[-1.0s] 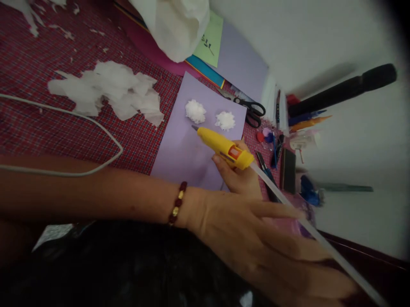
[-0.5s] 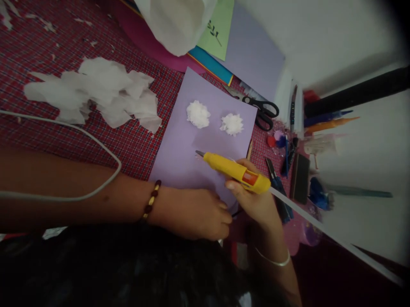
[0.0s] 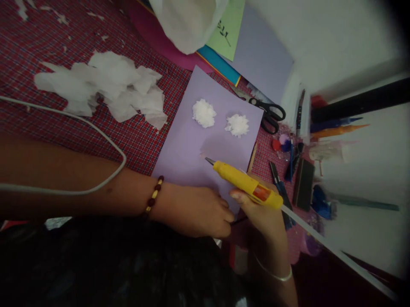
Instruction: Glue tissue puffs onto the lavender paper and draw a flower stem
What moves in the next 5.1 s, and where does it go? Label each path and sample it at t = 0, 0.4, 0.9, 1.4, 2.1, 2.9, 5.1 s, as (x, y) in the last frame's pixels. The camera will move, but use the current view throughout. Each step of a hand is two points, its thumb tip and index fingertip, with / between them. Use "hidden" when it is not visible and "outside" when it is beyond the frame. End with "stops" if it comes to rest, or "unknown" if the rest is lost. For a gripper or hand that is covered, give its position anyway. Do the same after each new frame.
yellow hot glue gun with glue stick: (244, 177) (247, 181) (248, 180) (246, 182) (249, 183) hidden (296, 188)

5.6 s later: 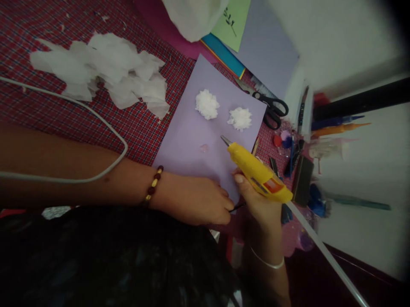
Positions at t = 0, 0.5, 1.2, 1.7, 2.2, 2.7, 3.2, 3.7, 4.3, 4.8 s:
yellow hot glue gun with glue stick: (258, 172) (264, 174) (257, 177) (254, 178) (243, 178) (238, 180) stops
right hand: (235, 175)/(240, 175) (239, 174)/(242, 171) (231, 178)/(237, 174) (230, 181)/(235, 175) (224, 182)/(230, 178) (223, 184)/(227, 178) stops

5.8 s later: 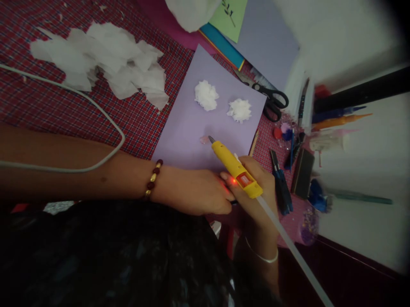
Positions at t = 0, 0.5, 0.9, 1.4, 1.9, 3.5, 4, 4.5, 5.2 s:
left hand: (219, 210)/(213, 211) (219, 210)/(214, 212) (219, 210)/(214, 211) (220, 210)/(213, 212) (219, 210)/(213, 212) (221, 209)/(215, 213) (223, 206)/(217, 209) (224, 209)/(219, 211) (227, 210)/(223, 210)

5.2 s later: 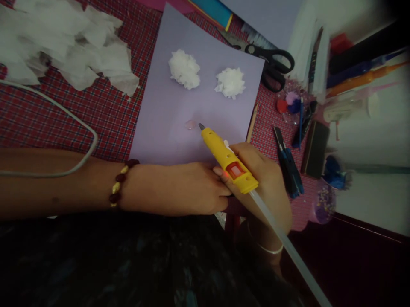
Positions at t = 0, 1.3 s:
yellow hot glue gun with glue stick: (229, 160) (228, 126)
left hand: (225, 200)/(222, 201) (209, 205)/(205, 203)
right hand: (217, 170)/(219, 159) (208, 138)/(210, 136)

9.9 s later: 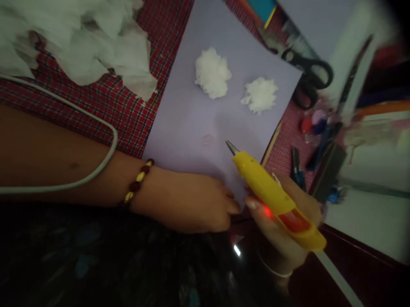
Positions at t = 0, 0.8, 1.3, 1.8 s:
yellow hot glue gun with glue stick: (277, 201) (251, 173) (258, 181) (260, 178)
right hand: (241, 199)/(250, 192) (232, 179)/(237, 179) (232, 186)/(243, 192) (235, 186)/(241, 189)

